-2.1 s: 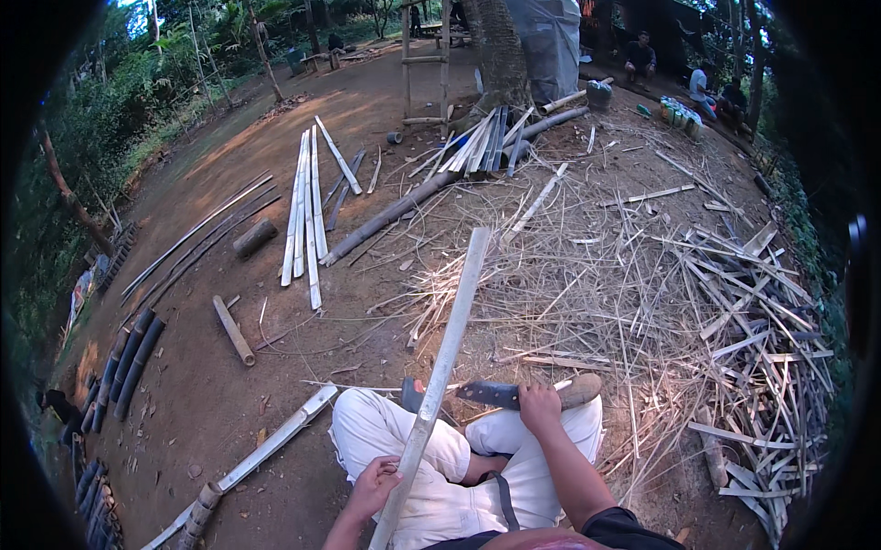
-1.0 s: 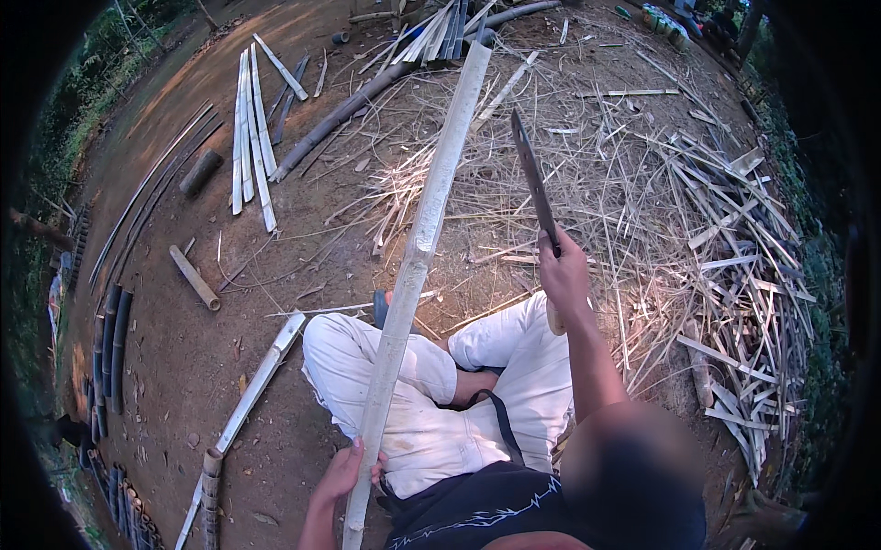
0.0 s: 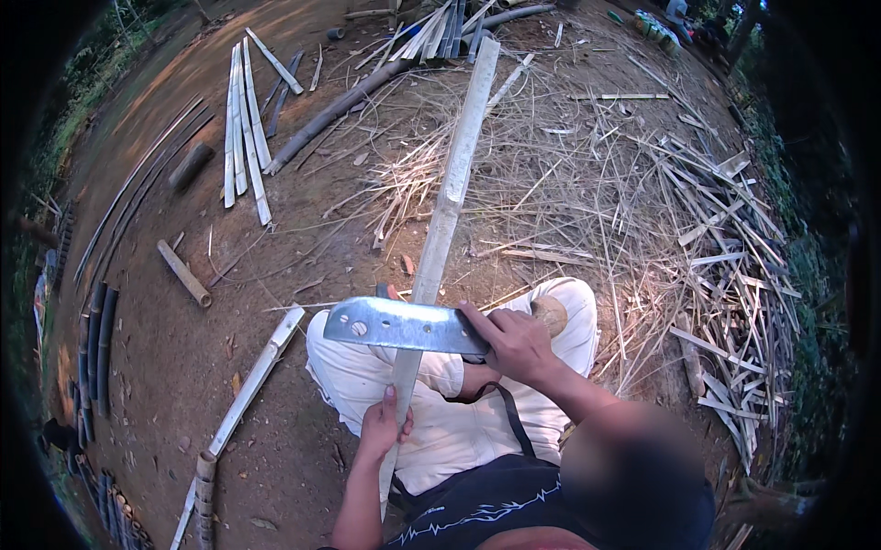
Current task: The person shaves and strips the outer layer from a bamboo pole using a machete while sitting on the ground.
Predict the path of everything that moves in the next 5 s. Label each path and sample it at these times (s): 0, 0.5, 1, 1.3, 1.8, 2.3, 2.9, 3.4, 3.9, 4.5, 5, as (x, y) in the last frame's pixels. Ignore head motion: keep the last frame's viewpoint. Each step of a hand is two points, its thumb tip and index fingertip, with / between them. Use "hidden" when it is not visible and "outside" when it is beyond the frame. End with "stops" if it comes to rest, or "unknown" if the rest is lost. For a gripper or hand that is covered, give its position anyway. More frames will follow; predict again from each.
long split bamboo strip: (427, 282) (422, 278) (437, 292) (434, 292) (427, 293) (430, 282) (441, 266) (429, 306) (427, 302) (427, 323) (429, 341)
machete with wooden handle: (443, 330) (467, 351) (502, 272) (491, 304) (525, 279) (453, 336) (505, 202) (464, 287) (473, 203) (464, 258) (486, 138)
left hand: (388, 385)/(409, 418) (386, 377)/(408, 412) (396, 388)/(417, 422) (390, 396)/(412, 428) (388, 391)/(410, 426) (392, 404)/(411, 436) (401, 389)/(421, 426) (401, 403)/(422, 438) (395, 410)/(418, 446) (391, 436)/(412, 469) (384, 464)/(403, 492)
right hand: (485, 333)/(468, 301) (512, 366)/(498, 333) (520, 317)/(519, 283) (514, 335)/(503, 307) (533, 323)/(527, 300) (484, 323)/(448, 308) (538, 222)/(520, 189) (506, 262)/(476, 235) (509, 221)/(488, 192) (497, 224)/(473, 204) (514, 147)/(496, 126)

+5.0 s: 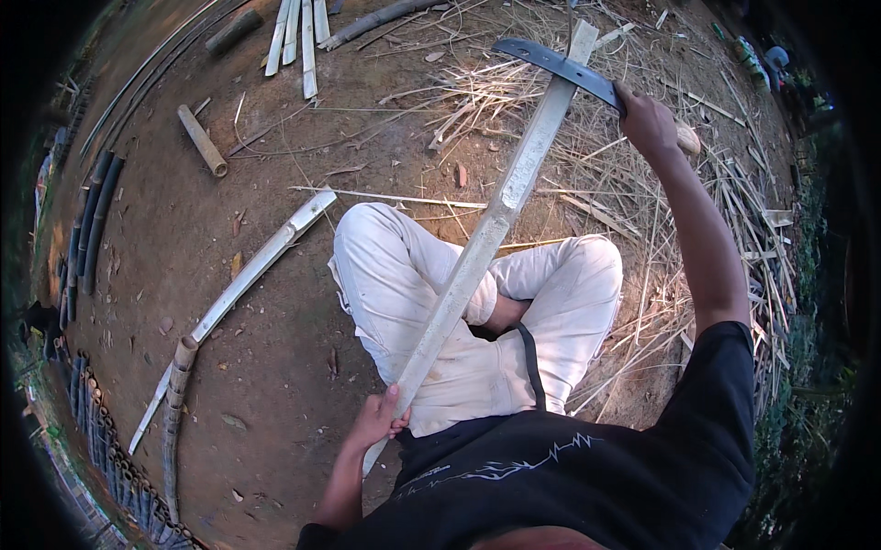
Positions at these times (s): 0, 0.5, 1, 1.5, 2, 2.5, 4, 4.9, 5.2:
long split bamboo strip: (472, 265) (453, 286) (471, 282) (488, 206) (501, 189) (515, 198) (487, 250) (466, 254) (452, 289)
machete with wooden handle: (596, 85) (589, 94) (606, 123) (579, 213) (567, 207) (612, 137) (546, 237) (614, 106) (605, 103)
left hand: (392, 388)/(402, 422) (376, 396)/(392, 427) (384, 398)/(399, 428) (423, 297)/(441, 339) (433, 302)/(444, 345) (437, 320)/(445, 363) (417, 359)/(426, 398) (395, 384)/(408, 417) (389, 402)/(399, 432)
right hand: (621, 107)/(609, 79) (622, 108)/(610, 84) (617, 151)/(617, 136) (581, 248)/(594, 208) (603, 195)/(603, 167) (622, 170)/(625, 164) (589, 219)/(586, 196) (633, 127)/(637, 115) (620, 117)/(620, 110)

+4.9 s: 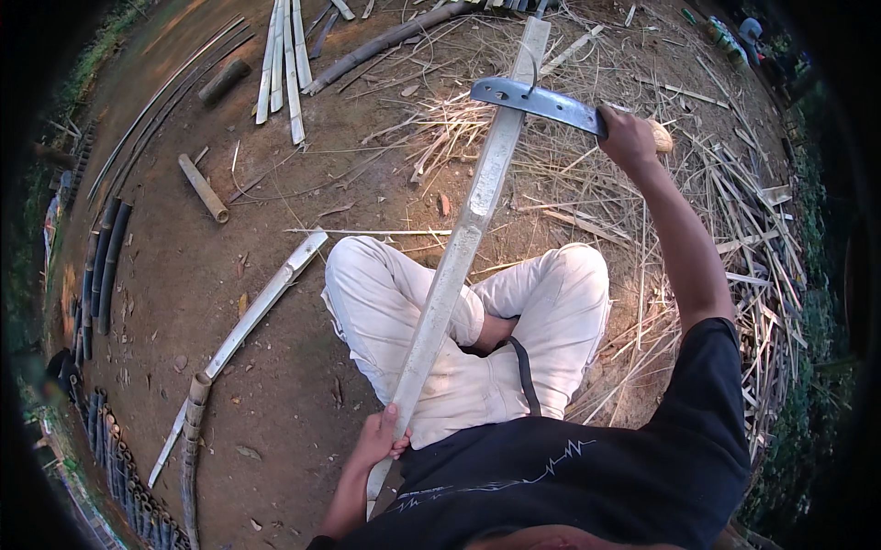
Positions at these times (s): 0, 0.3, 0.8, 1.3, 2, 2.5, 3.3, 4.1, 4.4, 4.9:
long split bamboo strip: (449, 279) (441, 314) (434, 343) (430, 242) (457, 243) (424, 250) (453, 228) (443, 252) (451, 236) (440, 302)
machete with wooden handle: (571, 113) (561, 112) (597, 101) (597, 247) (618, 254) (618, 254) (599, 246) (608, 262) (613, 279) (602, 256)
left hand: (389, 407)/(405, 438) (386, 425)/(399, 454) (373, 448)/(386, 473) (367, 367)/(387, 408) (412, 286)/(448, 330) (342, 372)/(390, 411) (393, 360)/(400, 398) (460, 264)/(423, 277) (461, 244)/(392, 204) (396, 399)/(391, 427)
right hand: (598, 130)/(601, 118) (583, 123)/(582, 115) (602, 128)/(606, 128) (603, 254)/(609, 252) (477, 202)/(461, 195) (454, 182)/(447, 187) (606, 291)/(615, 274) (603, 285)/(618, 282) (609, 306)/(621, 305) (594, 302)/(610, 288)

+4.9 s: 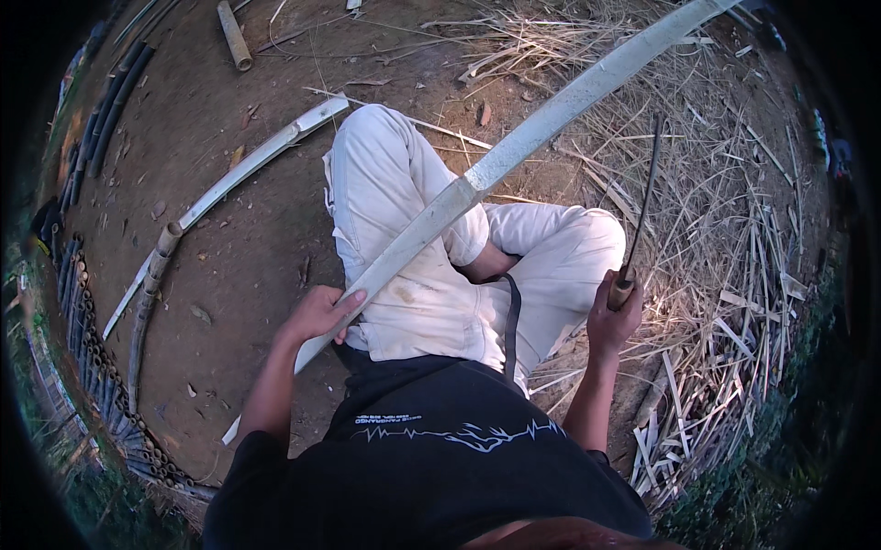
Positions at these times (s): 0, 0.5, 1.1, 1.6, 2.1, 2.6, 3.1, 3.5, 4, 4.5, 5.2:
long split bamboo strip: (447, 206) (504, 194) (492, 211) (499, 196) (498, 196) (491, 201) (490, 204) (496, 208) (495, 214) (516, 198) (475, 221)
machete with wooden handle: (636, 236) (468, 240) (546, 210) (544, 195) (489, 252) (486, 250) (511, 231) (547, 197) (555, 202) (583, 182) (522, 232)
left hand: (365, 295)/(350, 323) (418, 263)/(434, 278) (428, 288)/(429, 300) (433, 274)/(430, 288) (431, 280)/(431, 293) (428, 276)/(427, 291) (421, 283)/(419, 293) (423, 292)/(419, 307) (416, 301)/(403, 311) (416, 312)/(411, 314) (385, 319)/(385, 339)
right hand: (606, 277)/(626, 272) (520, 292)/(530, 265) (573, 246)/(582, 237) (564, 245)/(576, 238) (536, 273)/(545, 258) (511, 284)/(537, 268) (548, 270)/(558, 259) (575, 241)/(583, 239) (585, 237)/(592, 233) (590, 230)/(598, 228) (581, 243)/(588, 233)

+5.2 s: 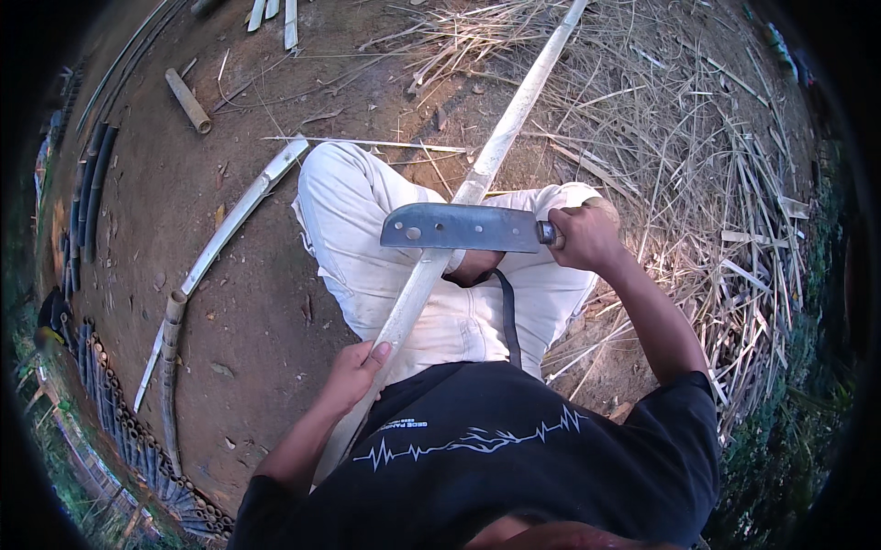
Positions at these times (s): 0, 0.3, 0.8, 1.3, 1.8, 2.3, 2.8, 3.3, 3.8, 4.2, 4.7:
long split bamboo strip: (452, 227) (437, 230) (430, 230) (410, 227) (399, 227) (393, 217) (429, 174) (447, 162) (448, 175) (451, 177) (454, 196)
machete with wooden handle: (498, 228) (499, 218) (497, 199) (498, 161) (549, 93) (569, 77) (620, 195) (583, 304) (587, 303) (596, 310) (443, 291)
left hand: (385, 340)/(391, 358) (362, 347)/(370, 370) (345, 370)/(349, 387) (324, 375)/(330, 384) (309, 370)/(315, 374) (290, 383)/(295, 390) (346, 317)/(347, 330) (387, 270)/(409, 262) (419, 243)/(418, 264) (419, 247)/(422, 270) (420, 338)/(412, 328)
right hand: (563, 224)/(568, 212) (555, 232)/(558, 217) (546, 201)/(549, 188) (542, 169)/(546, 158) (573, 117)/(580, 115) (584, 101)/(588, 101) (608, 217)/(615, 227) (568, 317)/(566, 329) (571, 314)/(570, 322) (580, 314)/(573, 321) (493, 306)/(499, 285)

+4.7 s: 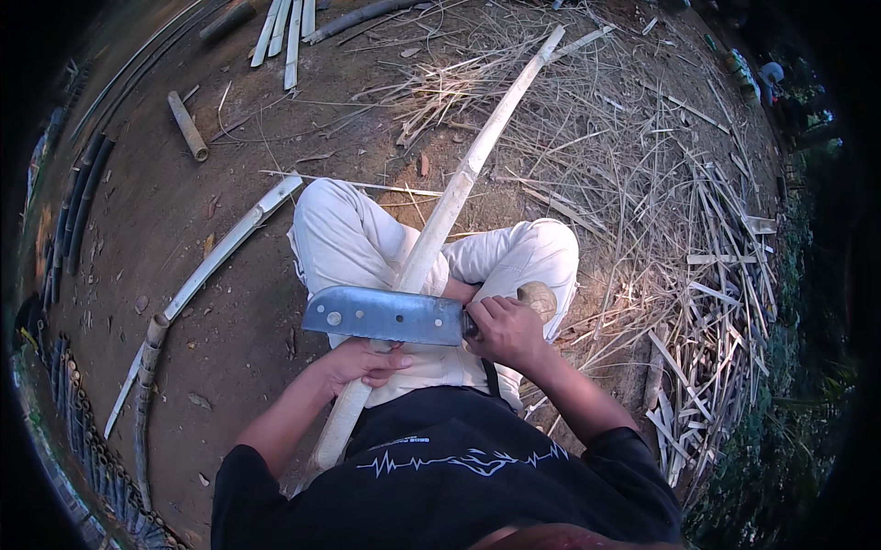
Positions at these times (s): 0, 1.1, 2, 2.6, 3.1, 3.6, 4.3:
long split bamboo strip: (436, 231) (425, 246) (398, 250) (390, 250) (386, 252) (375, 247) (400, 215)
machete with wooden handle: (427, 319) (479, 206) (466, 192) (529, 123) (526, 110) (487, 118) (541, 182)
left hand: (406, 361)/(398, 353) (389, 415)/(364, 397) (339, 448)/(329, 435) (309, 449)/(303, 446) (311, 458)/(311, 454) (308, 452)/(299, 453) (326, 400)/(313, 401)
right hand: (473, 332)/(478, 311) (510, 231)/(519, 223) (498, 197)/(508, 188) (543, 140)/(549, 144) (533, 125)/(540, 128) (508, 132)/(514, 130) (544, 198)/(556, 199)

